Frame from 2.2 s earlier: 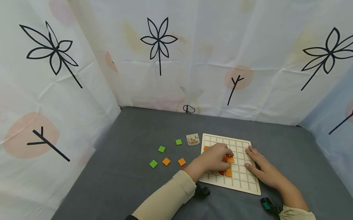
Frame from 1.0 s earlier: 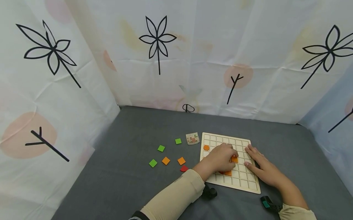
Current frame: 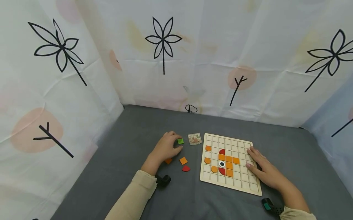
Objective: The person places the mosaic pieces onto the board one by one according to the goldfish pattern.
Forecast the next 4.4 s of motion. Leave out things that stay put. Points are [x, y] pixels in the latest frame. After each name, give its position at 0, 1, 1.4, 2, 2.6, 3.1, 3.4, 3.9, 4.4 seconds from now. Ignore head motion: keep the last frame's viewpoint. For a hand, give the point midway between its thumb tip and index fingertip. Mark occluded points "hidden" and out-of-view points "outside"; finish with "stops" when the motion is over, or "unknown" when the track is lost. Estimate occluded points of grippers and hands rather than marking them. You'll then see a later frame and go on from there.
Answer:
orange square tile: [183, 161] [183, 161] [183, 161] [184, 157] [226, 160] [236, 166] stops
left hand: [182, 144] [184, 150] [185, 163] [185, 160] [228, 163] [237, 169] [238, 167] [237, 166] [225, 161]

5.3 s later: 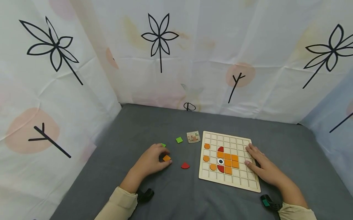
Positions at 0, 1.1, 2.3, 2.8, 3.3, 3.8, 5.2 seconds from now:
orange square tile: [167, 158] [206, 158] [236, 173] stops
left hand: [170, 159] [208, 160] [236, 174] [237, 175] [236, 174] [205, 150] [186, 168]

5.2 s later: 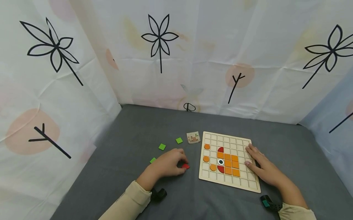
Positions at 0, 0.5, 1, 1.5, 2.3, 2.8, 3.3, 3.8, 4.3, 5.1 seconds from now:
red quarter-circle tile: [185, 166] [194, 162] [239, 170] [245, 176] [245, 174] stops
green square tile: [179, 141] [179, 141] [179, 141] [179, 141] [179, 141] [179, 141] [179, 141] [179, 141] [180, 140] [187, 138]
left hand: [187, 169] [196, 164] [240, 173] [244, 179] [244, 177] [241, 176] [241, 176] [234, 169] [184, 143] [188, 140]

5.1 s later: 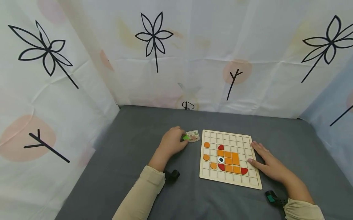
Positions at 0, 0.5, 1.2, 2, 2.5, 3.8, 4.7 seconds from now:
green square tile: [186, 137] [232, 147] [241, 150] stops
green square tile: [161, 147] [161, 147] [161, 147] [161, 147] hidden [220, 139] [240, 144]
left hand: [188, 139] [233, 148] [243, 152] [241, 151] [183, 142] [221, 140] [242, 144]

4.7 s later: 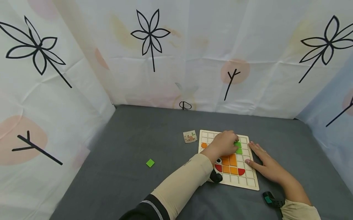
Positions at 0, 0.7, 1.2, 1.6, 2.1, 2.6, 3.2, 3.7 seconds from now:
green square tile: [150, 163] [150, 163] [150, 163] [151, 163] [179, 149] [238, 148] [245, 151] [246, 152]
left hand: [239, 145] [195, 140] [153, 159] [149, 168] [179, 152] [238, 150] [245, 153] [245, 152]

